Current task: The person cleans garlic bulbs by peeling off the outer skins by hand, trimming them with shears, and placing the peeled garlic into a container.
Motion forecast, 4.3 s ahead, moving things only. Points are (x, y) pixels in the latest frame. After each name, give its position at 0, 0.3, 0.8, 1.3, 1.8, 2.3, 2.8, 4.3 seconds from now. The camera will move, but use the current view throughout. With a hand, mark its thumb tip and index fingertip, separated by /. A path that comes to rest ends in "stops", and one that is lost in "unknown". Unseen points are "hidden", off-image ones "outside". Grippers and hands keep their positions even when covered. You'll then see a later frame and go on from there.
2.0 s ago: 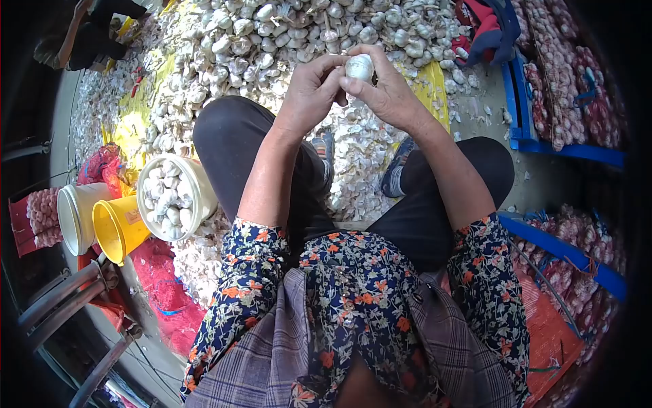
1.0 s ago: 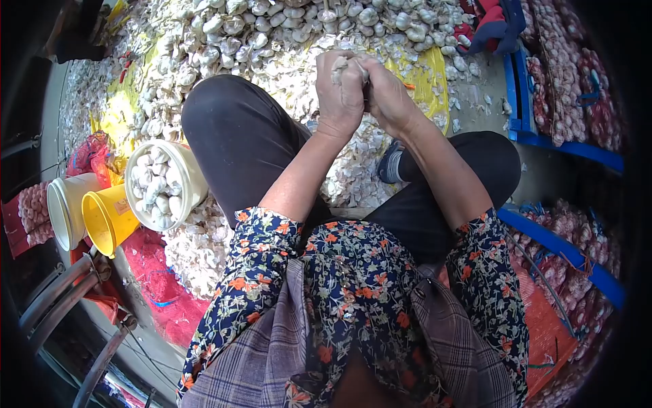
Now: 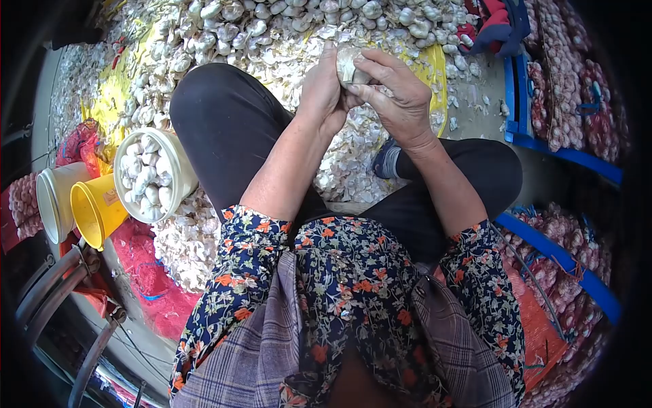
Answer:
white garlic bulb: (352, 67) (360, 65) (361, 69) (361, 75) (362, 73) (349, 90) (352, 89) (363, 76)
left hand: (327, 46)/(357, 54) (340, 41)/(370, 52) (337, 41)/(370, 66) (333, 51)/(362, 65) (360, 66)/(353, 66) (332, 63)/(349, 90) (336, 59)/(364, 83) (360, 74)/(364, 52)
right hand: (359, 89)/(358, 68) (370, 55)/(361, 44) (363, 55)/(357, 56) (383, 47)/(359, 55) (356, 84)/(375, 54) (345, 108)/(351, 73) (379, 76)/(391, 69) (379, 88)/(371, 68)

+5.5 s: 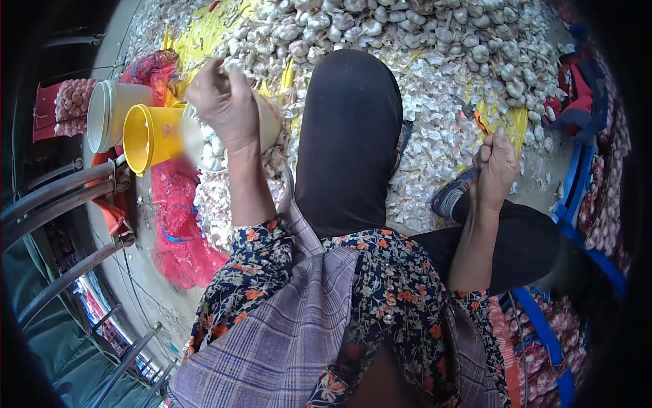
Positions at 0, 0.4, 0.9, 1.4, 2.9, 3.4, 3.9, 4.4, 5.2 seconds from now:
white garlic bulb: (223, 81) (216, 100) hidden hidden hidden hidden hidden hidden hidden
white garlic bulb: hidden hidden outside (427, 49) (412, 93) (404, 87) (420, 93) (424, 93) (419, 107)
orange-handled shears: (474, 114) (474, 114) (474, 114) (474, 114) (439, 129) (436, 130) (465, 130) stops
left hand: (237, 68)/(223, 60) (239, 99)/(219, 92) outside (424, 26)/(435, 41) (423, 94)/(417, 90) (414, 96)/(405, 84) (424, 97)/(423, 84) (438, 96)/(432, 81) (425, 97)/(420, 100)
right hand: (502, 131)/(486, 141) (481, 130)/(473, 144) (449, 139)/(447, 147) (449, 73)/(456, 65) (438, 146)/(452, 141) (437, 143)/(448, 142) (439, 94)/(444, 88) (436, 84)/(424, 97) (433, 94)/(419, 107)

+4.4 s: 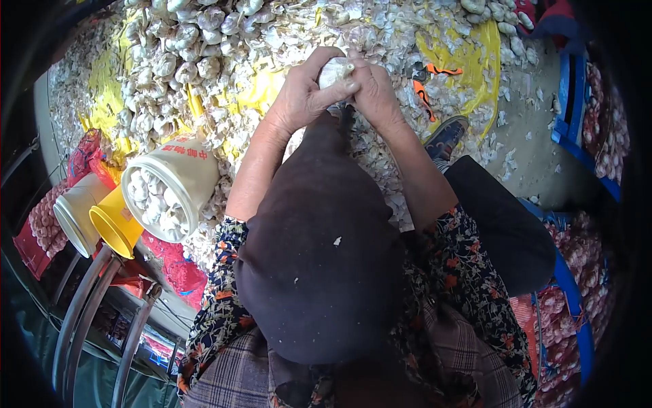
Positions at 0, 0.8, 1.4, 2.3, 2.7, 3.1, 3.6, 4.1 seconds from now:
white garlic bulb: (336, 76) (332, 108) (302, 96) (285, 89) (298, 51) (293, 81) (284, 85) (144, 178)
left hand: (353, 81)/(342, 54) (331, 99)/(333, 93) (263, 58)/(298, 79) (257, 62)/(278, 61) (242, 55)/(251, 40) (263, 51)/(298, 62) (253, 62)/(287, 58) (149, 167)/(133, 171)
right hand: (349, 56)/(343, 74) (347, 76)/(333, 106) (297, 91)/(312, 85) (272, 115)/(282, 65) (309, 33)/(296, 53) (287, 65)/(277, 76) (289, 102)/(284, 75) (325, 105)/(322, 99)

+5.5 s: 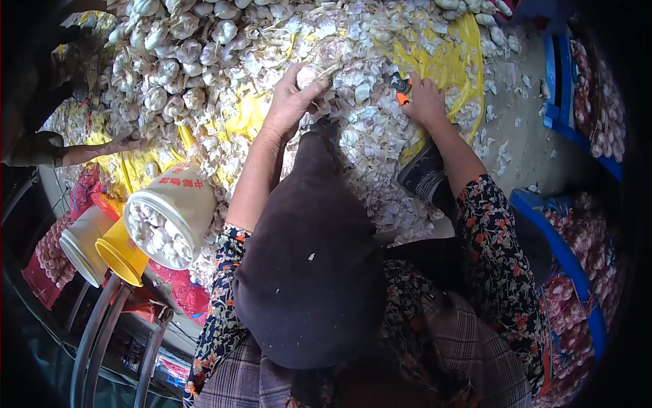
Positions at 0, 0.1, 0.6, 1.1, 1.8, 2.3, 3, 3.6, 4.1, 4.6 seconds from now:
purple-tinged garlic bulb: (311, 79) (310, 78) (304, 90) (307, 90) (303, 98) (189, 163) outside (313, 392) (331, 234) (347, 264)
orange-handled shears: (401, 89) (402, 91) (369, 112) (390, 93) (401, 166) stops
left hand: (326, 84)/(316, 67) (322, 82)/(314, 66) (313, 87)/(311, 79) (313, 90)/(313, 77) (289, 87)/(302, 72) (103, 142)/(187, 115) unknown
right hand: (408, 107)/(414, 73) (407, 109)/(414, 81) (377, 126)/(383, 103) (385, 110)/(397, 97) (306, 102)/(317, 77) (272, 63)/(276, 76) unknown

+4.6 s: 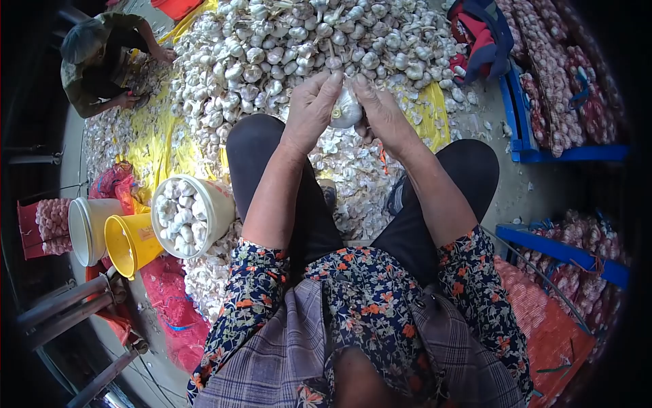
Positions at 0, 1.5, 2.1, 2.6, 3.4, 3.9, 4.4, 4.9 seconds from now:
purple-tinged garlic bulb: (344, 107) (373, 90) (351, 96) (355, 100) (355, 99) (359, 108) (350, 105) (340, 104)
left hand: (333, 70)/(344, 93) (337, 97)/(328, 79) (365, 109)/(345, 77) (358, 121)/(354, 86) (367, 116)/(351, 72) (367, 125)/(357, 84) (364, 115)/(355, 79) (333, 91)/(343, 98)
right hand: (355, 80)/(340, 104) (384, 70)/(377, 70) (353, 96)/(354, 84) (365, 82)/(360, 75) (359, 100)/(366, 86) (359, 100)/(353, 98) (372, 90)/(358, 96) (331, 112)/(338, 89)

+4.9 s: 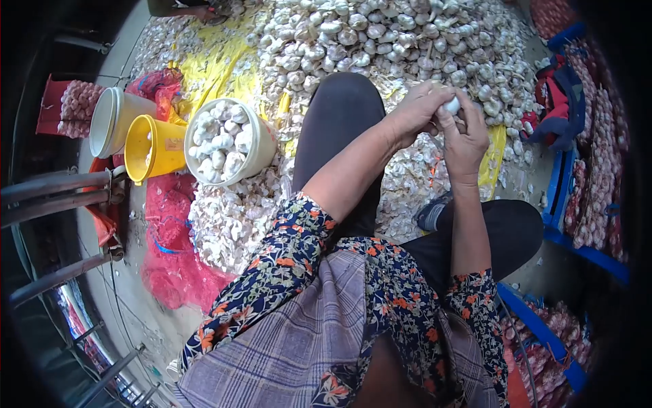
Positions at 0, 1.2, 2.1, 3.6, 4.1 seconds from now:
small white garlic bulb: hidden (422, 109) (433, 108) (411, 118) (416, 119)
orange-handled shears: (436, 163) (436, 163) (448, 152) (431, 149) (431, 152)
left hand: (450, 91)/(452, 101) (254, 85)/(235, 73) (441, 122)/(431, 92) (411, 98)/(419, 113) (415, 100)/(422, 115)
right hand: (441, 108)/(454, 91) (432, 112)/(431, 107) (438, 164)/(462, 154) (421, 164)/(428, 168) (424, 164)/(431, 171)

